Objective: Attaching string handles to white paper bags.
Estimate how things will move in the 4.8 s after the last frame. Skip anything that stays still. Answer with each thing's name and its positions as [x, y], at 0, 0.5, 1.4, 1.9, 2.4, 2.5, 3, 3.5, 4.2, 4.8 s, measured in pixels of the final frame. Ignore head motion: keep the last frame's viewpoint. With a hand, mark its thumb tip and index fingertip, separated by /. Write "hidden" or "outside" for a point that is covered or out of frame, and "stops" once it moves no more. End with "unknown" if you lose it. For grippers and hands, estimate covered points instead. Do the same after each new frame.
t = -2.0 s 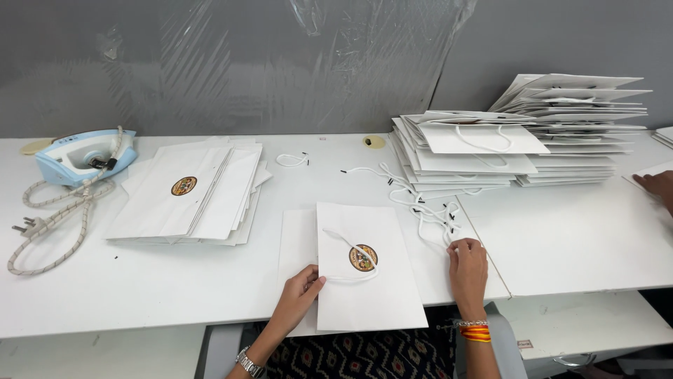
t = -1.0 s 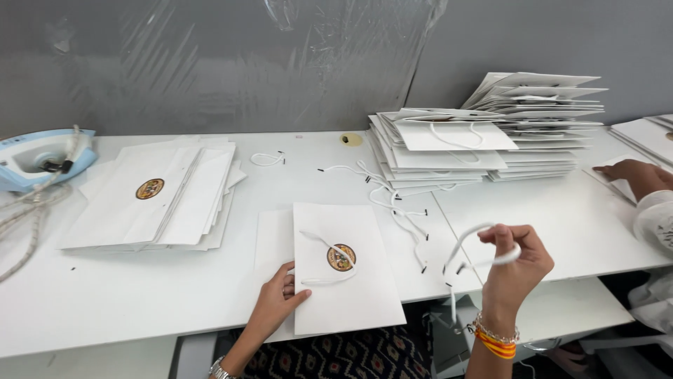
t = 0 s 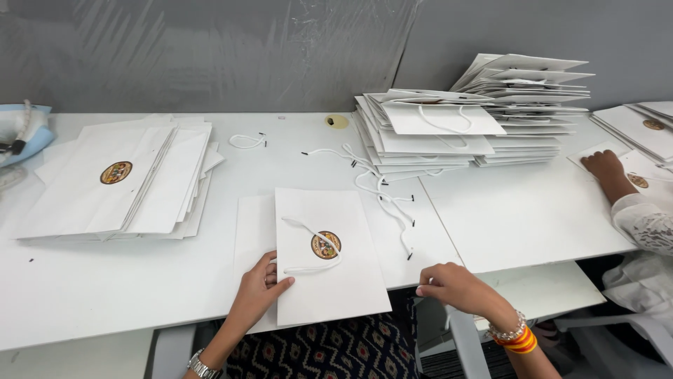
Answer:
white paper bag with logo and string handle: [328, 255] [320, 260] [318, 254] [319, 259] [316, 265] [317, 264] [322, 271] [319, 269] [316, 270] [322, 268]
white string handle with black tips: [429, 305] [454, 285] [413, 247] [406, 257] [391, 271] [388, 284] [367, 300] [399, 218] [351, 253] [343, 266]
flat white paper bag with logo: [269, 253] [277, 267] [303, 330] stops
left hand: [293, 279]/[282, 255] [277, 267]/[282, 235] [278, 269]/[283, 265] [271, 289]/[281, 282] [264, 317]/[279, 295] [270, 314]/[281, 294] [291, 272]/[273, 297] [287, 298]/[277, 307] [284, 303]/[294, 287] [277, 282]/[282, 278]
right hand: [419, 293]/[429, 295] [431, 270]/[421, 267] [396, 220]/[386, 213] [382, 219]/[371, 220] [354, 246]/[353, 249] [348, 260]/[356, 268] [339, 297]/[347, 299] [379, 190]/[373, 186] [316, 240]/[306, 242] [281, 269]/[277, 270]

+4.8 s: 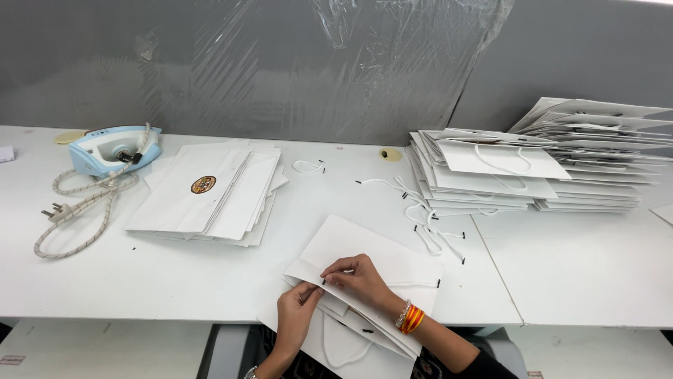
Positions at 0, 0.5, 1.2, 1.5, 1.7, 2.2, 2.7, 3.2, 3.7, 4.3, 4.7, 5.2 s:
white string handle with black tips: [386, 283] [387, 285] [370, 253] [384, 250] [390, 248] [395, 247] [398, 264] [368, 275] [372, 270] stops
left hand: [322, 289]/[327, 286] [322, 294]/[320, 301] [327, 292]/[327, 289] [327, 291]/[325, 276] [326, 292]/[322, 275] [330, 297]/[325, 285] [353, 327]/[355, 303] [364, 335]/[355, 323] [381, 330]/[376, 310] [377, 322]/[376, 310] stops
right hand: [328, 277]/[324, 278] [324, 283]/[319, 275] [372, 248]/[369, 248] [393, 245]/[389, 244] [406, 240]/[401, 240] [424, 236]/[416, 234] [476, 254]/[470, 250] [402, 290]/[395, 280] [387, 304]/[379, 301] [383, 311]/[380, 307] stops

